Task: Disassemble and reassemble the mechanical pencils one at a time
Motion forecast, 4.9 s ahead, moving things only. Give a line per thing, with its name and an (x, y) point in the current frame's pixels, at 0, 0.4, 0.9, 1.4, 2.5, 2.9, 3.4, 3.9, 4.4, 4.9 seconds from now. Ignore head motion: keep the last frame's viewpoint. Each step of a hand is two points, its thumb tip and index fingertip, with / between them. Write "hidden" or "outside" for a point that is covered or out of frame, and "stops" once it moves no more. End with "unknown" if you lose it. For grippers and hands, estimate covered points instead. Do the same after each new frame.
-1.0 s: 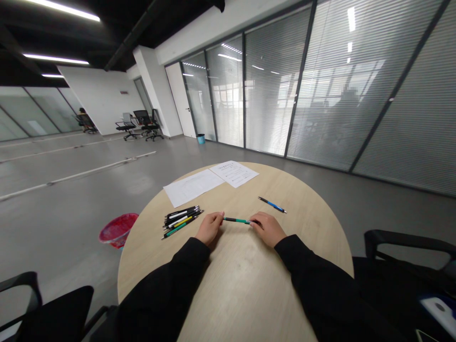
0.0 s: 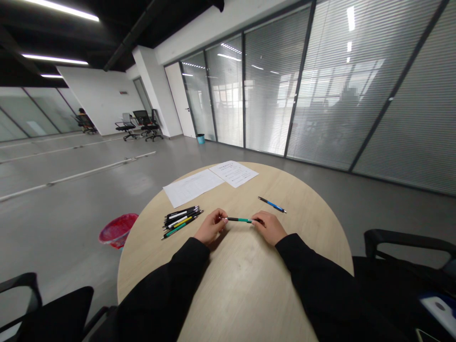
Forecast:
left hand: (231, 220)/(226, 219) (226, 212)/(225, 221) (229, 217)/(225, 222) (228, 214)/(223, 226) (228, 215)/(222, 227) (229, 218)/(225, 220) (228, 215)/(223, 226) (226, 213)/(224, 224) (230, 218)/(226, 224) (229, 216)/(223, 228)

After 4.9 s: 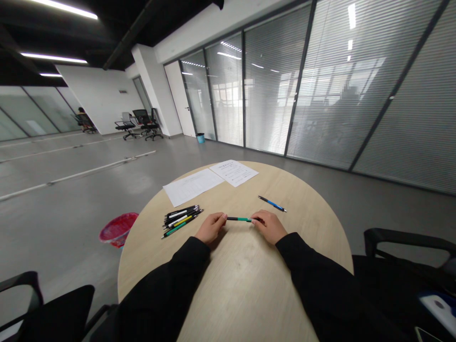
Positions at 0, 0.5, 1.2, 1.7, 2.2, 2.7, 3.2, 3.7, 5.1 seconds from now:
green mechanical pencil with black grip: (242, 219) (241, 219) (228, 223) (232, 227) (233, 227) (232, 227) (232, 227) (232, 227) (230, 224)
left hand: (229, 215)/(223, 227) (228, 214)/(223, 224) (226, 208)/(228, 212) (233, 213)/(238, 213) (234, 215)/(239, 214) (233, 214)/(238, 213) (234, 214)/(238, 213) (234, 214)/(238, 214) (230, 212)/(233, 214)
right hand: (252, 220)/(250, 222) (252, 221)/(250, 223) (237, 243)/(226, 236) (235, 249)/(232, 251) (234, 249)/(232, 251) (235, 250)/(231, 250) stops

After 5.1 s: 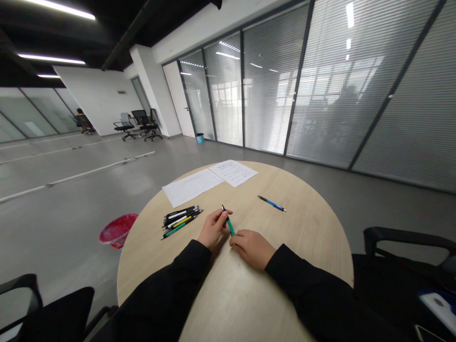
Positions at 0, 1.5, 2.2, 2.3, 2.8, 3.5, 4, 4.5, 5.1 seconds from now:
green mechanical pencil with black grip: (229, 224) (242, 217) (270, 205) stops
left hand: (229, 212)/(233, 215) (228, 215)/(224, 215) (227, 216)/(224, 216) (227, 217)/(224, 216) (228, 218)/(225, 217) (228, 217)/(226, 218) (228, 218)/(226, 220) (211, 216)/(213, 216) (198, 217)/(198, 214)
right hand: (236, 247)/(232, 248) (258, 219)/(256, 219) (282, 211)/(282, 214) (282, 212)/(282, 213) (284, 212)/(284, 212) (284, 211)/(284, 214) (284, 210)/(284, 213) (272, 211)/(271, 214) (260, 220)/(259, 222)

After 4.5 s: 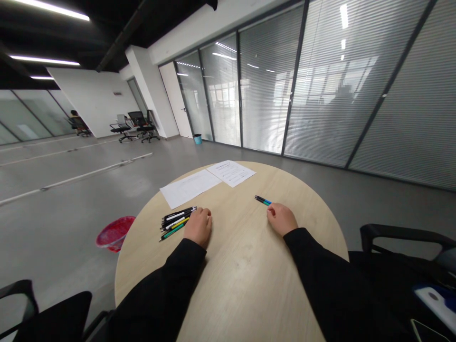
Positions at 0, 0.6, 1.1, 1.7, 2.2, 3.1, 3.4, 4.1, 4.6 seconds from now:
green mechanical pencil with black grip: (176, 229) (173, 230) (173, 238) (200, 230) (227, 223) (233, 222) (235, 223) (234, 218) (235, 217)
left hand: (210, 217)/(211, 217) (196, 218)/(196, 215) (194, 219)/(195, 219) (214, 221)/(218, 220) (242, 237)/(248, 235) (219, 224)/(218, 222) (222, 227)/(223, 228) (221, 221)/(219, 223) (221, 221)/(218, 223)
right hand: (270, 210)/(269, 213) (258, 219)/(257, 222) (257, 220)/(256, 223) (254, 222)/(254, 224) (242, 236)/(230, 226) (244, 224)/(241, 223) (245, 222)/(241, 222) (253, 217)/(248, 215) (254, 216)/(249, 213)

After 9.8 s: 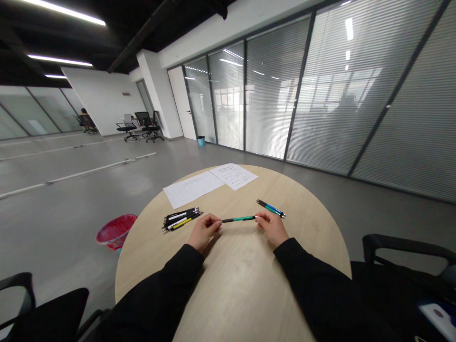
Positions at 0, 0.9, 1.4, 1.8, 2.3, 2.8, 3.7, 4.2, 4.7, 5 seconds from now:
left hand: (224, 222)/(220, 224) (224, 222)/(220, 225) (223, 222)/(220, 225) (224, 223)/(220, 224) (225, 225)/(222, 225) (226, 229)/(226, 231) (225, 223)/(221, 236) (226, 223)/(222, 233) (226, 223)/(223, 233) (227, 227)/(225, 228)
right hand: (255, 217)/(255, 218) (256, 216)/(256, 221) (256, 216)/(256, 221) (256, 217)/(256, 222) (254, 219)/(253, 221) (252, 224)/(250, 224) (252, 228)/(246, 227) (253, 225)/(247, 225) stops

